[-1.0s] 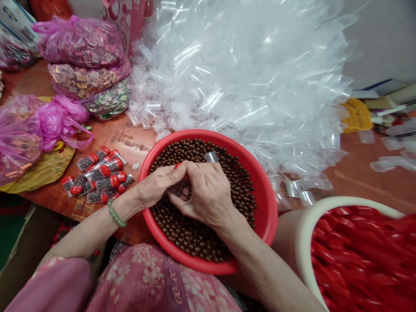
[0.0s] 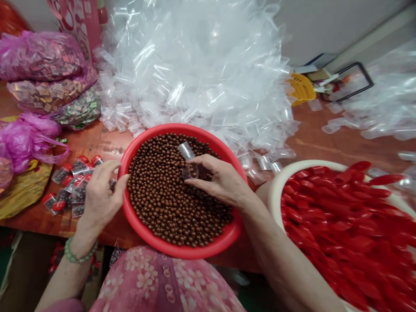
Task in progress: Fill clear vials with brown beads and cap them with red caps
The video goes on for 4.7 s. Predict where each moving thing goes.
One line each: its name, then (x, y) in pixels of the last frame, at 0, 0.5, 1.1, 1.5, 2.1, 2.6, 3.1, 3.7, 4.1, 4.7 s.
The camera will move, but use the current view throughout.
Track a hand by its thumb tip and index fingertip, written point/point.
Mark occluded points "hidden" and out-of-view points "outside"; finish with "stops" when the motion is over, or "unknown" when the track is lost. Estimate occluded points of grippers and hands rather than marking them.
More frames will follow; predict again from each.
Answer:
clear vial: (189, 172) (184, 175) (174, 174) (171, 174) (168, 170) (167, 170) (165, 168) (157, 166) (178, 185) (178, 191)
left hand: (123, 176)/(121, 165) (179, 183)/(185, 165) (181, 183)/(188, 179) (178, 184)/(181, 181) (177, 180)/(174, 174) (177, 183)/(174, 176) (180, 177)/(176, 171) (169, 175)/(165, 165) (195, 192)/(190, 183) (197, 204)/(191, 192)
right hand: (186, 180)/(186, 167) (182, 185)/(176, 167) (178, 184)/(179, 172) (174, 185)/(177, 173) (179, 181)/(188, 175) (202, 174)/(201, 170) (188, 155)/(189, 151) (294, 181)/(283, 180) (281, 184)/(278, 187) (274, 194)/(284, 188)

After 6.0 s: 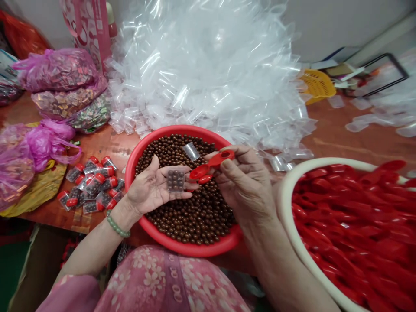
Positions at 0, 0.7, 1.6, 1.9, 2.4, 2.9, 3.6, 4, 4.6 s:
clear vial: (176, 180) (174, 173) (179, 186) (183, 187) hidden hidden (94, 167) hidden hidden
clear vial: (191, 152) (191, 152) (191, 152) (191, 152) (191, 152) (191, 152) (194, 149) (193, 149) (178, 159)
red cap: (221, 158) (185, 176) (202, 185) (197, 183) (183, 185) (173, 186) (87, 175) hidden hidden
red cap: (204, 179) (202, 171) stops
red cap: (198, 172) (221, 167) stops
left hand: (159, 155)/(191, 171) (183, 180)/(187, 172) (199, 199)/(191, 195) (197, 198)/(187, 197) (194, 195)/(185, 172) (189, 203)/(185, 201) (104, 172)/(96, 158) (167, 159)/(164, 145) (178, 168)/(177, 148)
right hand: (218, 160)/(221, 155) (193, 182)/(182, 177) (197, 190)/(195, 180) (193, 188)/(191, 182) (193, 189)/(183, 174) (168, 209)/(169, 193) (199, 157)/(199, 156) (196, 152)/(192, 152) (181, 165)/(175, 167)

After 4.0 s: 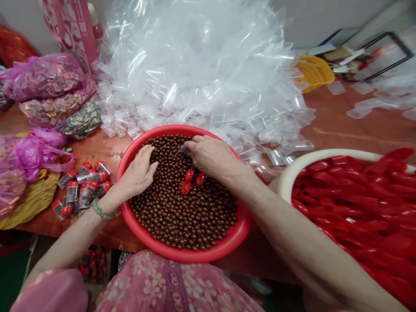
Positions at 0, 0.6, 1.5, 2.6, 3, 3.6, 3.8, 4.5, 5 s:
clear vial: (185, 150) (170, 161) (162, 166) (159, 169) (158, 171) (163, 178) (163, 179) (157, 175) (157, 173)
red cap: (187, 181) (187, 181) (189, 190) (186, 172) (177, 173) (174, 159) (170, 162) (168, 162) (175, 157)
left hand: (157, 163)/(155, 148) (169, 172)/(168, 150) (168, 168)/(167, 162) (176, 174)/(172, 169) (174, 176)/(173, 169) (176, 187)/(181, 181) (176, 188)/(181, 183) (173, 184)/(176, 177) (170, 182)/(174, 174)
right hand: (188, 153)/(185, 152) (173, 168)/(168, 169) (200, 189)/(188, 192) (180, 178)/(179, 173) (173, 180)/(168, 172) (171, 156)/(173, 151) (166, 162)/(170, 157) (168, 165)/(169, 159) (173, 158)/(178, 153)

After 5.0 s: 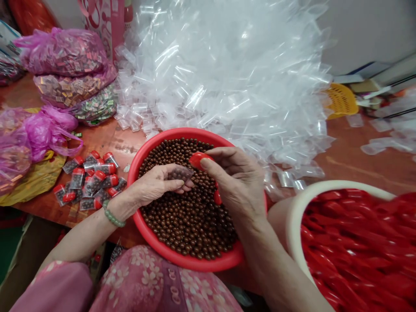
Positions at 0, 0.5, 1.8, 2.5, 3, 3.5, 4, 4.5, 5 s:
clear vial: (181, 174) (179, 173) (171, 174) (98, 184) hidden hidden hidden hidden hidden
red cap: (201, 160) (184, 164) (174, 166) (99, 176) hidden hidden hidden hidden hidden
clear vial: hidden hidden hidden hidden hidden hidden hidden (146, 130) (184, 156)
left hand: (192, 186)/(193, 178) (190, 182)/(190, 178) (188, 177)/(184, 181) (99, 167)/(107, 177) (116, 159)/(118, 150) (144, 136)/(146, 123) (156, 131)/(154, 123) (153, 129)/(151, 125) (188, 169)/(188, 171)
right hand: (199, 161)/(205, 157) (179, 177)/(186, 162) (170, 183)/(171, 159) (218, 182)/(216, 171) (245, 153)/(236, 151) (222, 147)/(224, 140) (247, 118)/(242, 112) (209, 152)/(207, 145) (198, 168)/(193, 148)

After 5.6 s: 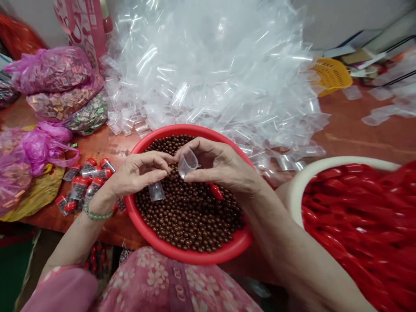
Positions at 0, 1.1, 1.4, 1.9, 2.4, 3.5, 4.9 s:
red cap: (216, 191) hidden hidden hidden hidden (210, 184) (193, 193)
clear vial: (187, 162) (176, 177) (178, 178) (167, 172) (160, 166) (187, 185) (178, 186)
left hand: (169, 177)/(171, 177) (165, 214)/(160, 196) (180, 193)/(184, 172) (170, 178)/(171, 171) (171, 178)/(169, 159) (200, 194)/(197, 179) (200, 201)/(194, 184)
right hand: (180, 178)/(181, 164) (173, 189)/(169, 175) (178, 191)/(171, 176) (173, 183)/(170, 179) (186, 189)/(186, 187) (212, 189)/(214, 190) (198, 196)/(197, 187)

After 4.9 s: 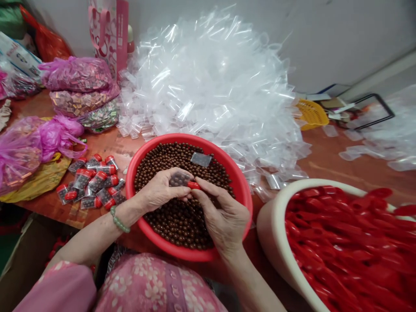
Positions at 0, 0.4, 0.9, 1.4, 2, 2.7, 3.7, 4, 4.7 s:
red cap: (193, 185) (210, 180) (201, 181) (203, 171) (195, 171) (194, 176) (186, 170) (187, 170) (189, 171)
clear vial: (179, 180) (180, 183) (184, 186) (184, 181) (187, 182) (186, 186) (179, 178) (180, 176) (182, 180)
left hand: (198, 193)/(193, 181) (196, 193)/(196, 185) (196, 194)/(194, 195) (180, 197)/(197, 184) (192, 189)/(201, 184) (195, 192)/(195, 197) (193, 177)/(189, 185) (191, 176)/(192, 183) (194, 185)/(191, 189)
right hand: (196, 192)/(196, 183) (209, 179)/(208, 173) (203, 185)/(200, 181) (203, 171)/(204, 164) (197, 174)/(201, 166) (197, 178)/(200, 173) (173, 195)/(186, 168) (177, 188)/(186, 167) (190, 175)/(194, 174)

